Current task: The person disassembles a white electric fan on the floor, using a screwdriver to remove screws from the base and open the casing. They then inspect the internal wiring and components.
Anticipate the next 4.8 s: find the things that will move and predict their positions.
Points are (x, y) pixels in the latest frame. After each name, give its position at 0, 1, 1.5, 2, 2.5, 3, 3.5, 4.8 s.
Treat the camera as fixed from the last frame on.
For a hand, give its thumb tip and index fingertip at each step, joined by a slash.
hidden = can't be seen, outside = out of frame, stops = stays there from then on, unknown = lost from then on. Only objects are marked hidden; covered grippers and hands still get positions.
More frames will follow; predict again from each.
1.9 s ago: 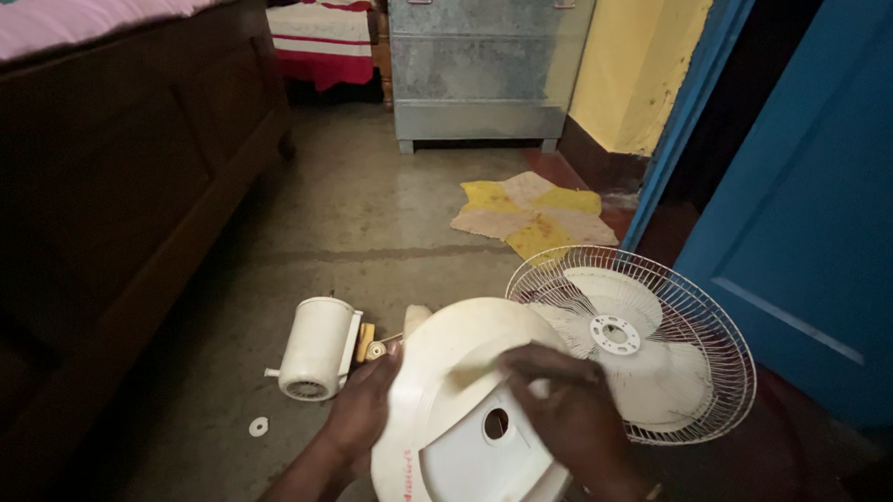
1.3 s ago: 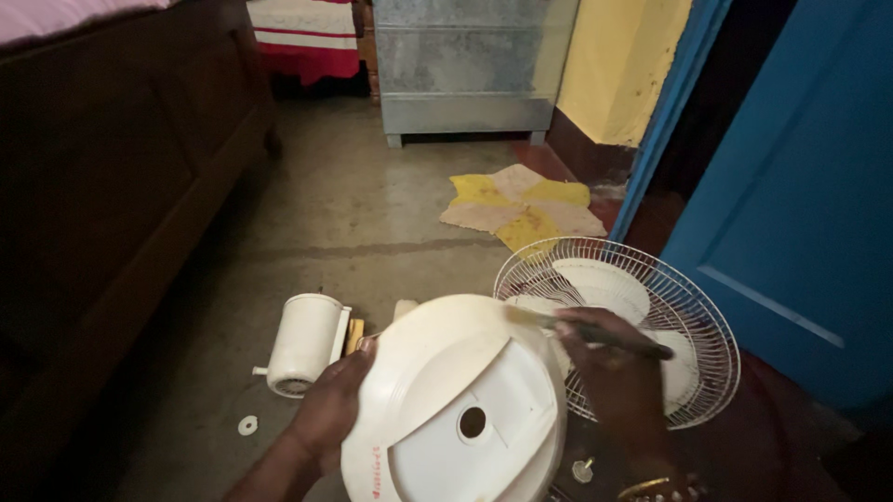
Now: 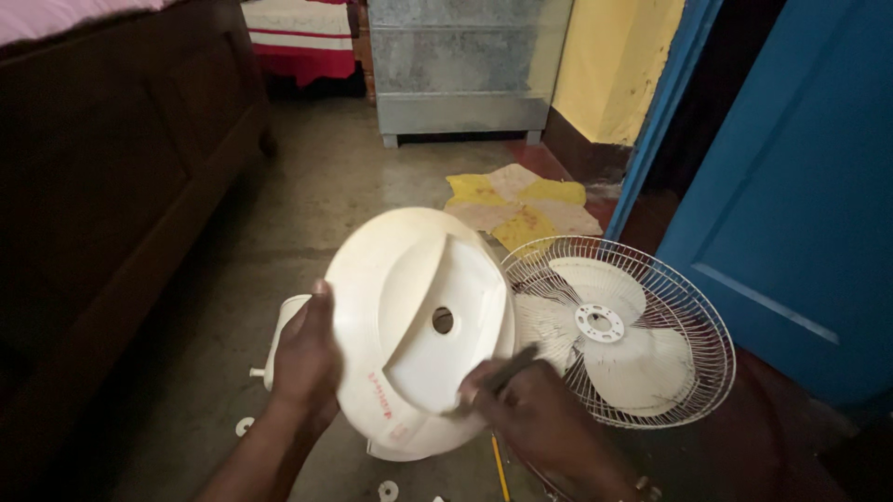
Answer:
round white fan base: (421, 332) (438, 347) (496, 297) (585, 330) (586, 347) (595, 344) stops
small paintbrush: (495, 381) (581, 325) (744, 339) (726, 342) (666, 335) (565, 362) (354, 418) hidden
yellow and green screwdriver: (501, 471) (501, 471) (501, 471) (501, 471) (501, 471) (501, 471) (501, 471) (506, 381)
white fan control housing with knob: (391, 452) (391, 452) (391, 452) (391, 452) (391, 452) (391, 452) (391, 452) (362, 382)
left hand: (319, 288)/(357, 290) (311, 297)/(354, 297) (439, 270)/(448, 261) (524, 294)/(531, 295) (551, 327)/(518, 331) (474, 361)/(489, 365) (378, 416)/(384, 432) (428, 378)/(425, 311)
right hand: (472, 394)/(469, 398) (563, 327)/(562, 315) (725, 332)/(721, 334) (708, 335)/(705, 332) (652, 330)/(649, 329) (570, 361)/(560, 372) (434, 486)/(437, 479) (544, 404)/(547, 387)

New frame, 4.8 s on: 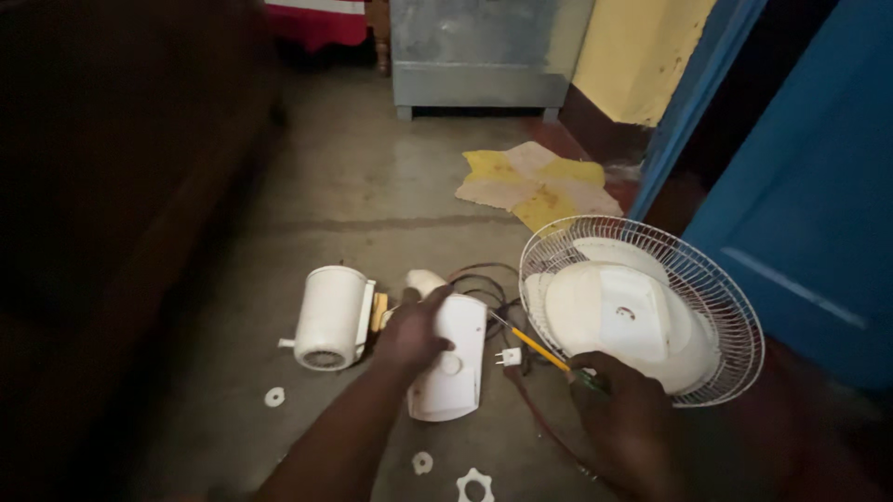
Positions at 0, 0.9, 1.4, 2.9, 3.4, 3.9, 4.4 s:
yellow and green screwdriver: (550, 357) (537, 361) (536, 364) (535, 362) (533, 364) (527, 357) (535, 349)
white fan control housing with knob: (451, 351) (460, 347) (463, 347) (462, 347) (462, 347) (462, 348) (470, 346)
right hand: (576, 381)/(577, 365) (556, 387)/(562, 372) (552, 390)/(555, 376) (551, 386)/(553, 375) (545, 385)/(547, 374) (536, 386)/(543, 384) (555, 369)/(553, 366)

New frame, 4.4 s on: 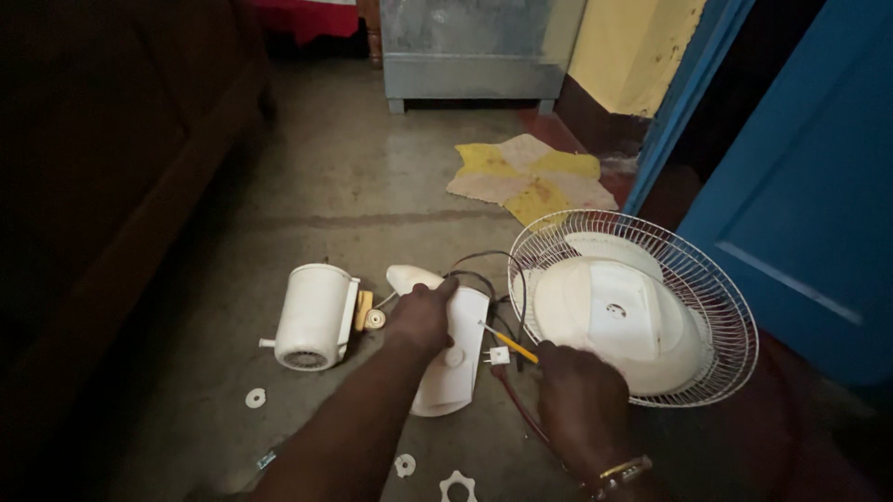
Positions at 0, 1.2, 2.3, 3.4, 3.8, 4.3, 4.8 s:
left hand: (445, 343)/(454, 283) (434, 348)/(437, 286) stops
right hand: (544, 368)/(542, 365) (539, 376)/(549, 372) (538, 369)/(553, 393) (539, 372)/(562, 372) (527, 377)/(546, 393) (538, 379)/(547, 379) (541, 377)/(550, 373)

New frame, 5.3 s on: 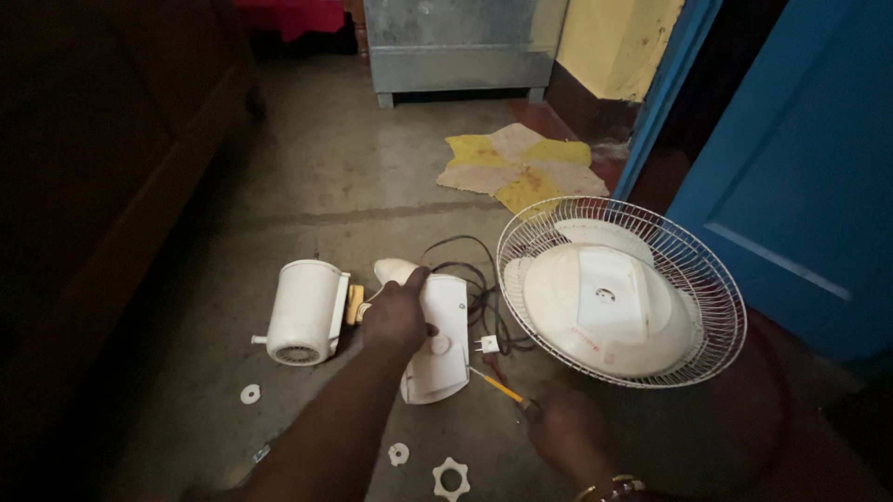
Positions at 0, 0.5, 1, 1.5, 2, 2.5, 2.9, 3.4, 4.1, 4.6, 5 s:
yellow and green screwdriver: (508, 392) (503, 389) (503, 390) (504, 391) (505, 391) (504, 393) (492, 402) (491, 395) (491, 391) stops
left hand: (432, 334)/(424, 275) (432, 337)/(419, 274) (432, 337)/(421, 274) (433, 336)/(421, 272) (432, 336)/(420, 274) (425, 340)/(410, 278) (422, 338)/(407, 276) (416, 338)/(398, 276) (418, 337)/(406, 272) (402, 347)/(396, 275) (403, 343)/(394, 275)
right hand: (528, 410)/(539, 403) (519, 404)/(530, 405) (520, 404)/(531, 405) (523, 402)/(535, 404) (524, 404)/(534, 405) (524, 402)/(532, 398) (510, 438)/(504, 428) (500, 427)/(514, 418) (508, 408)/(523, 406) (508, 407)/(529, 412) (506, 398)/(525, 394)

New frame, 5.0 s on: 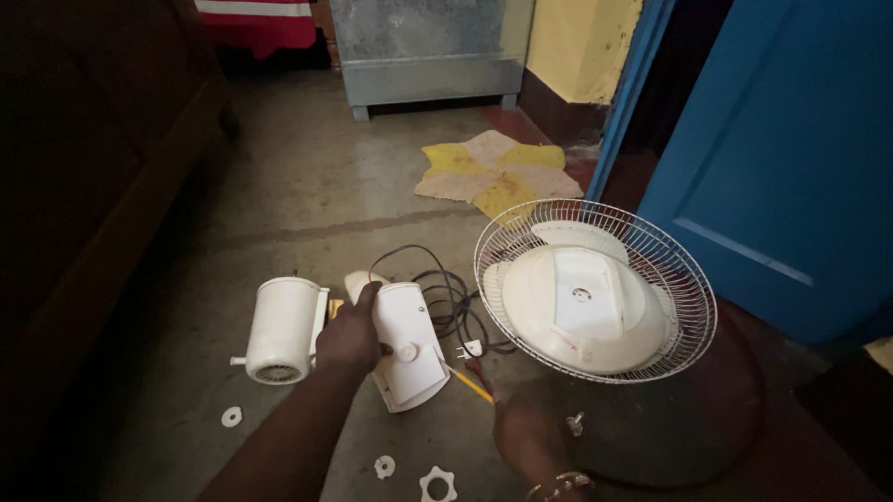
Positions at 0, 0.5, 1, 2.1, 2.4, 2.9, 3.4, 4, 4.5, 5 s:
yellow and green screwdriver: (477, 389) (481, 383) (485, 383) (487, 387) (490, 388) (491, 388) (492, 386) (494, 385) (491, 379) (441, 417)
right hand: (494, 401)/(513, 396) (500, 395)/(511, 400) (500, 399)/(521, 375) (496, 414)/(521, 403) (508, 406)/(525, 379) (514, 407)/(526, 396) (513, 395)/(529, 375) (518, 401)/(525, 386) (514, 406)/(531, 385) (457, 437)/(474, 432)

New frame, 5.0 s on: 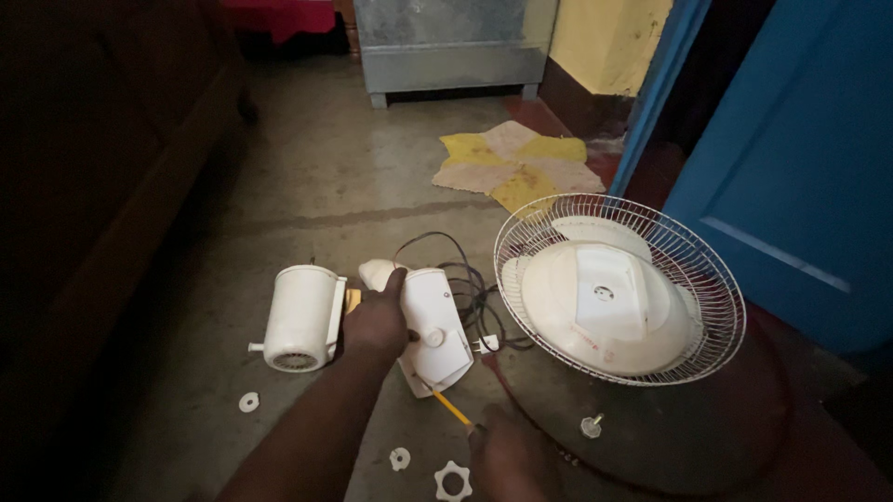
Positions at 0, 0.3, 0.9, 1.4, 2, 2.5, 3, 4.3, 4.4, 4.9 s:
right hand: (471, 433)/(487, 428) (468, 435)/(485, 430) (474, 434)/(482, 435) (475, 433)/(473, 444) (468, 449)/(480, 426) (467, 442)/(486, 431) (478, 434)/(495, 440) (479, 441)/(501, 442) (481, 441)/(501, 439) (477, 443)/(501, 435)

